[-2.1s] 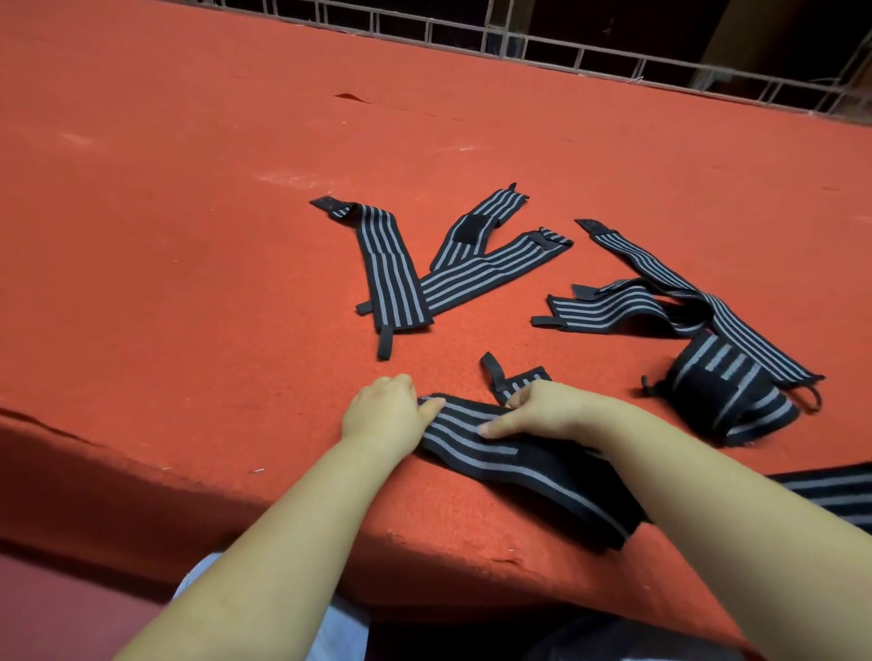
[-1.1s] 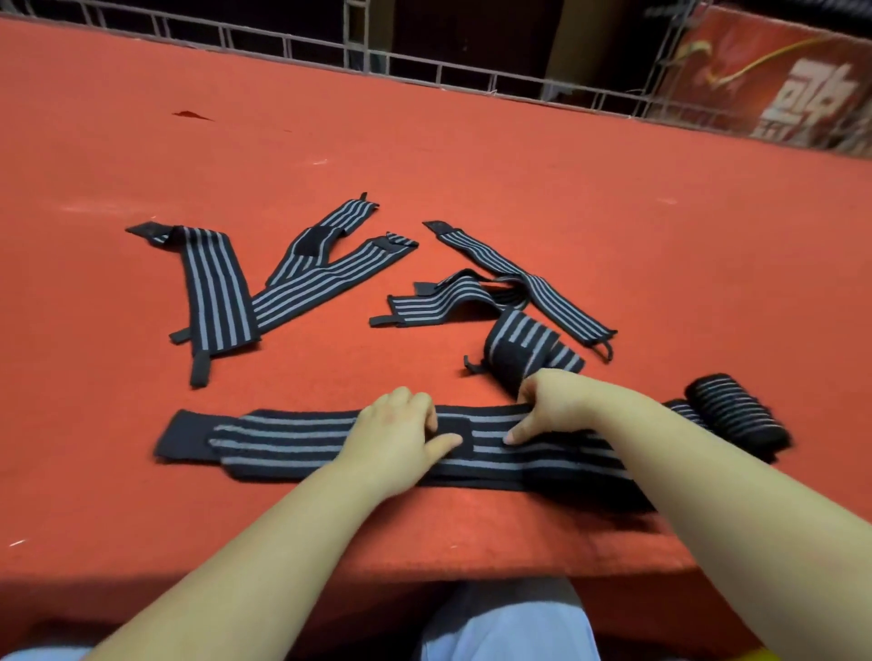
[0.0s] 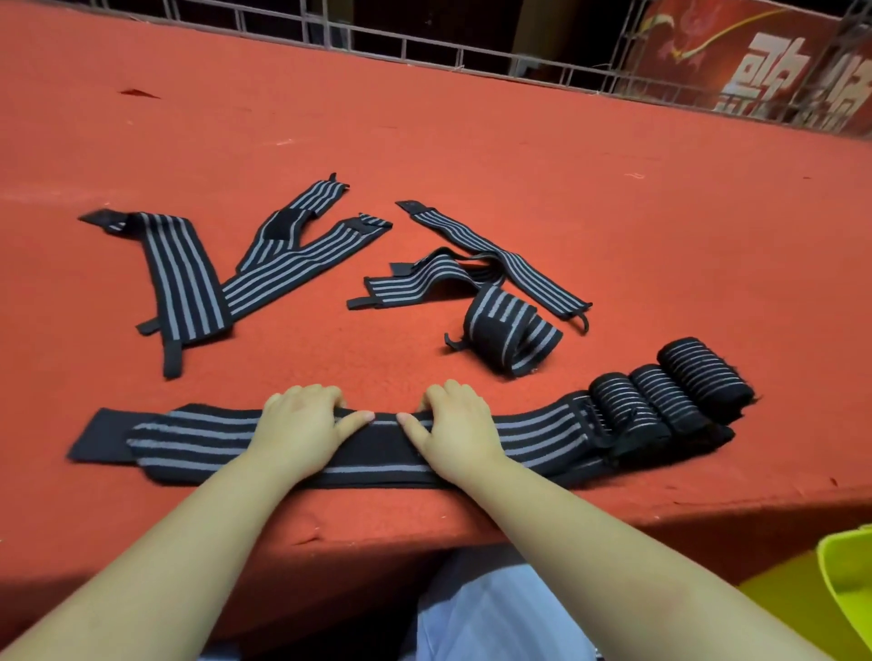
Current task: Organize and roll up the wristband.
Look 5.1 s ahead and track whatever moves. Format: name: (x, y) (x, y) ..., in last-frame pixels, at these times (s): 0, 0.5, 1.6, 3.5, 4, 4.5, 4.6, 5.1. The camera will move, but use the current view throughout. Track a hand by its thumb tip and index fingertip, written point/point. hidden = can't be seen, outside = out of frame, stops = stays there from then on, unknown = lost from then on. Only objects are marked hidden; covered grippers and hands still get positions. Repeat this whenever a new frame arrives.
black wristband with grey stripes: (384, 447) (400, 438) (217, 379) (361, 270) stops
black wristband with grey stripes: (508, 331) (508, 331) (508, 331) (485, 322) (516, 322) (513, 322) (501, 326) (435, 323)
left hand: (377, 407)/(342, 405) (215, 475)/(213, 397) outside (457, 319)/(455, 344) unknown
right hand: (396, 410)/(423, 410) (268, 470)/(289, 407) (220, 386)/(237, 393) (479, 345)/(471, 345) (485, 325)/(516, 334) (517, 322)/(513, 345) (504, 325)/(502, 349) (438, 335)/(440, 318)

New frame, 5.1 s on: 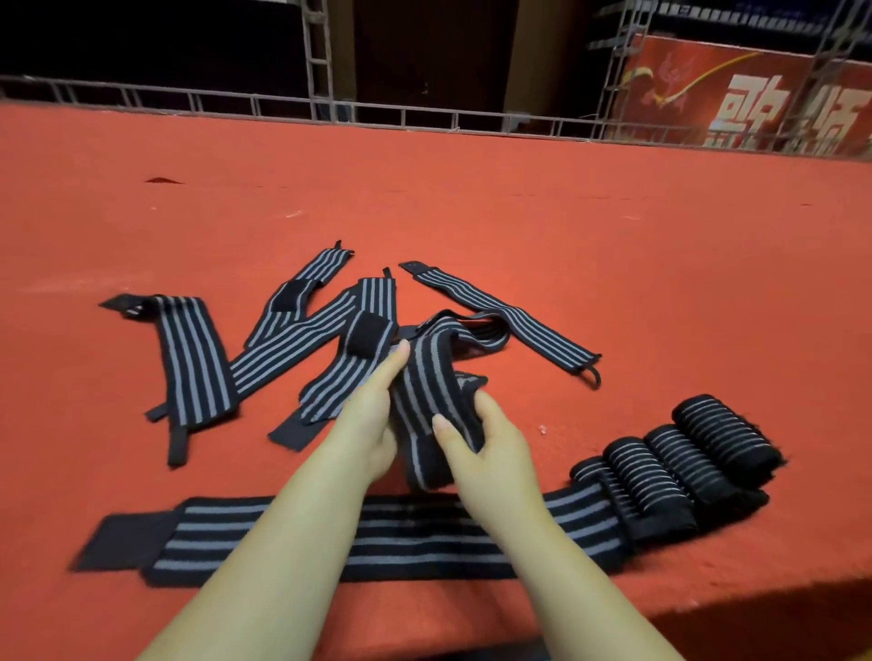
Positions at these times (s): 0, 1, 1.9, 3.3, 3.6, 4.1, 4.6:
black wristband with grey stripes: (436, 399) (226, 534) (268, 597) (486, 612) (472, 463) (271, 537) (291, 515)
left hand: (413, 346)/(444, 365) (245, 439)/(254, 443) (275, 463)/(273, 426) (428, 433)/(428, 452) (456, 468)/(472, 414) (265, 442)/(277, 435) (113, 510)/(102, 541)
right hand: (438, 418)/(440, 395) (344, 484)/(388, 491) (305, 476)/(356, 453) (593, 302)/(562, 318) (449, 330)/(455, 355) (288, 430)/(325, 447) (153, 487)/(190, 512)

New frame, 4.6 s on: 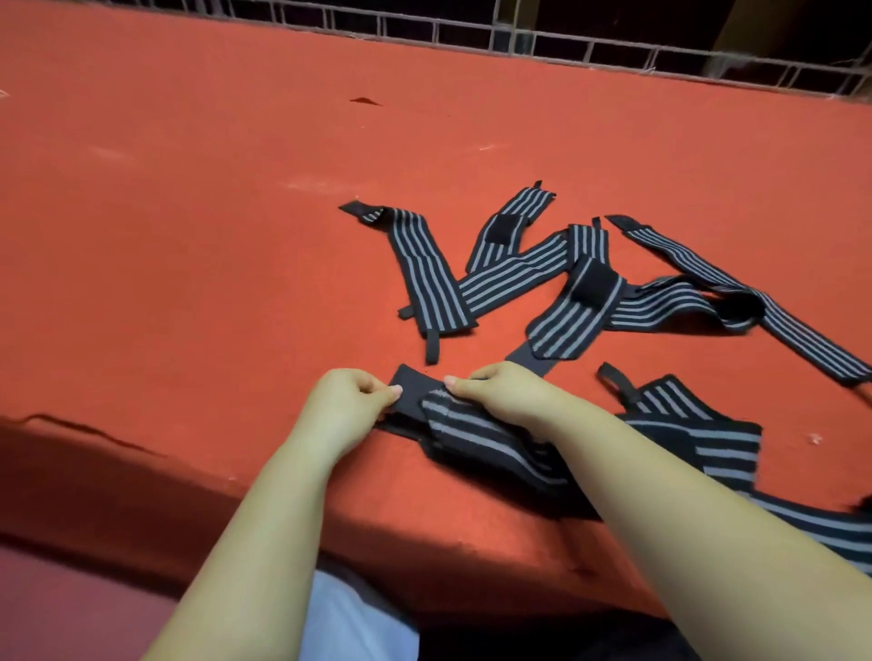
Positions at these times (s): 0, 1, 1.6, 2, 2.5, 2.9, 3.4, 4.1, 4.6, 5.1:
black wristband with grey stripes: (661, 447) (639, 445) (569, 463) (627, 484) (662, 491) (658, 492) (649, 503) (661, 505) (508, 428) (520, 371)
left hand: (400, 386)/(393, 409) (379, 407)/(373, 414) (430, 385)/(405, 397) (434, 385)/(405, 403) (627, 456)/(576, 452) (630, 458)/(583, 457) (676, 459)/(625, 450) (475, 490)/(453, 408) (320, 361)/(335, 349) (353, 317)/(364, 287)
right hand: (436, 377)/(461, 408) (417, 393)/(459, 408) (456, 433)/(483, 429) (637, 481)/(676, 465) (733, 509)/(756, 482) outside (688, 472)/(710, 472) (534, 505)/(525, 438) (527, 442)/(517, 422) (545, 384)/(549, 396)

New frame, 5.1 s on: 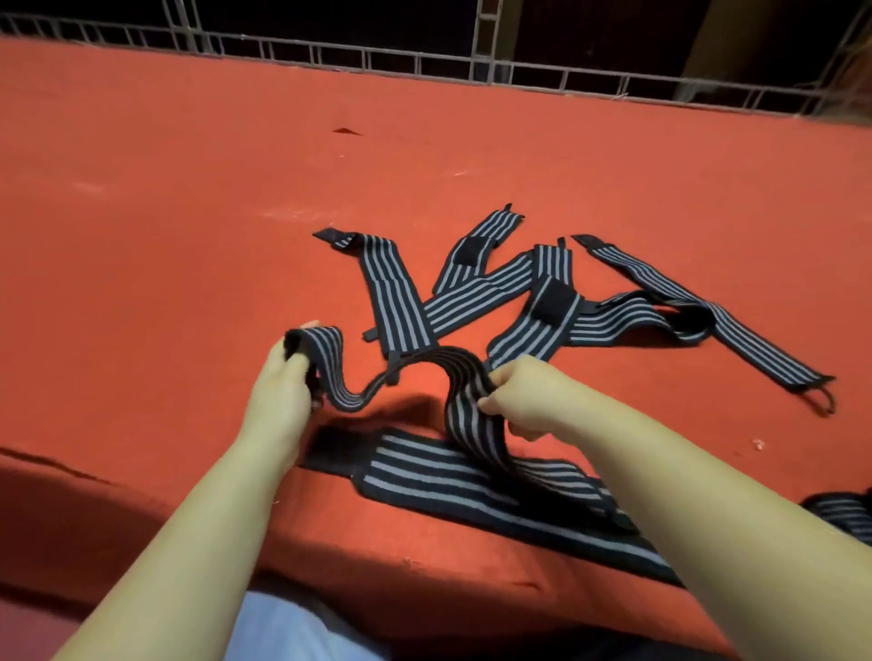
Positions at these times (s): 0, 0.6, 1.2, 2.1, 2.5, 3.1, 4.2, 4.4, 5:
black wristband with grey stripes: (463, 388) (582, 317) stops
black wristband with grey stripes: (704, 308) (704, 308) (704, 308) (761, 301) (815, 336) (786, 384) (501, 488) (510, 479) (504, 520)
left hand: (304, 342)/(314, 312) (551, 394)/(505, 350) (717, 391)/(709, 370) (748, 278)/(731, 276) (823, 348)/outside (506, 265)/(536, 253) (353, 383)/(381, 387) (332, 401)/(326, 413) (324, 444)/(303, 455)
right hand: (491, 400)/(492, 412) (653, 409)/(654, 373) (726, 368)/(747, 356) (778, 334)/(780, 331) outside/(849, 225) (672, 325)/(658, 324) (390, 414)/(415, 424) (371, 396)/(404, 411) (387, 441)/(393, 450)

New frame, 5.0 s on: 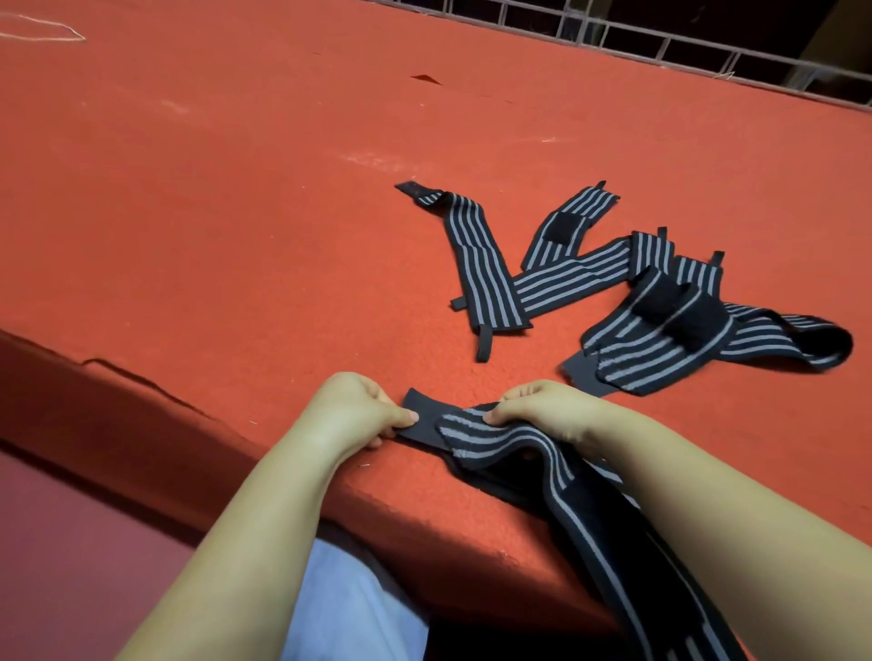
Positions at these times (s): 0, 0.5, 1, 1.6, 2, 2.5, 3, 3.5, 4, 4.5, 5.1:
black wristband with grey stripes: (606, 532) (612, 537) (599, 543) (611, 562) (665, 529) (710, 549) (693, 542) (664, 541) (648, 538) (710, 553) outside
black wristband with grey stripes: (497, 484) (497, 484) (497, 484) (497, 484) (497, 484) (497, 484) (497, 484) (497, 484) (497, 484) (711, 572) outside
left hand: (418, 414)/(400, 423) (411, 419)/(395, 424) (408, 416)/(394, 420) (465, 390)/(429, 397) (474, 392)/(430, 404) (705, 516)/(629, 486) (703, 514)/(646, 499) (697, 501)/(642, 480) (568, 425)/(521, 457) (709, 354)/(663, 359) (690, 627)/(705, 604)
right hand: (483, 422)/(496, 436) (479, 419)/(496, 430) (475, 423)/(487, 431) (548, 497)/(553, 496) (671, 528)/(713, 529) (758, 555)/(812, 557) outside (727, 534)/(715, 503) (689, 502)/(712, 518) (707, 473)/(728, 489) outside

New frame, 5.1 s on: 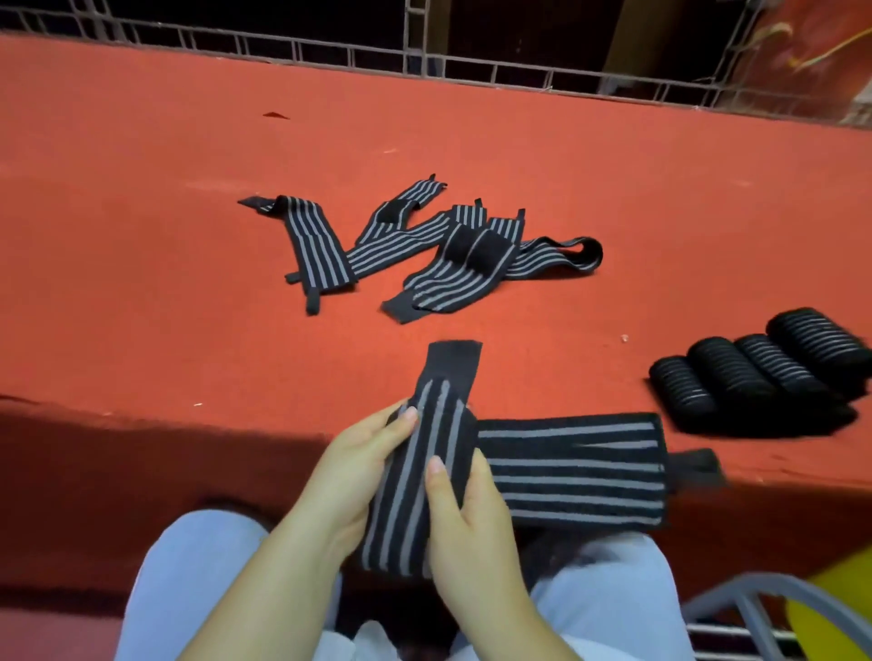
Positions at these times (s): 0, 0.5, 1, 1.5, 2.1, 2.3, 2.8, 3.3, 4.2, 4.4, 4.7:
black wristband with grey stripes: (420, 491) (445, 568) (471, 490) (456, 500) (448, 457) (450, 482) (458, 468) (441, 435) (470, 448) (459, 457) (457, 432)
black wristband with grey stripes: (420, 504) (445, 564) (477, 488) (466, 509) (455, 463) (459, 491) (469, 475) (449, 437) (483, 450) (470, 460) (466, 432)
left hand: (420, 412)/(445, 405) (449, 474)/(455, 451) (443, 430)/(465, 429) (453, 428)/(457, 429) (445, 445)/(446, 422) (431, 459)/(438, 446) (434, 416)/(479, 434) (448, 411)/(434, 396) (466, 428)/(451, 382) (444, 409)/(466, 395) (446, 420)/(448, 388)
right hand: (427, 455)/(424, 439) (488, 465)/(470, 457) (490, 449)/(482, 436) (470, 438)/(455, 453) (480, 428)/(441, 466) (507, 427)/(433, 459) (472, 426)/(477, 420) (467, 440)/(448, 434) (472, 441)/(511, 377) (467, 437)/(519, 373) (469, 434)/(453, 434)

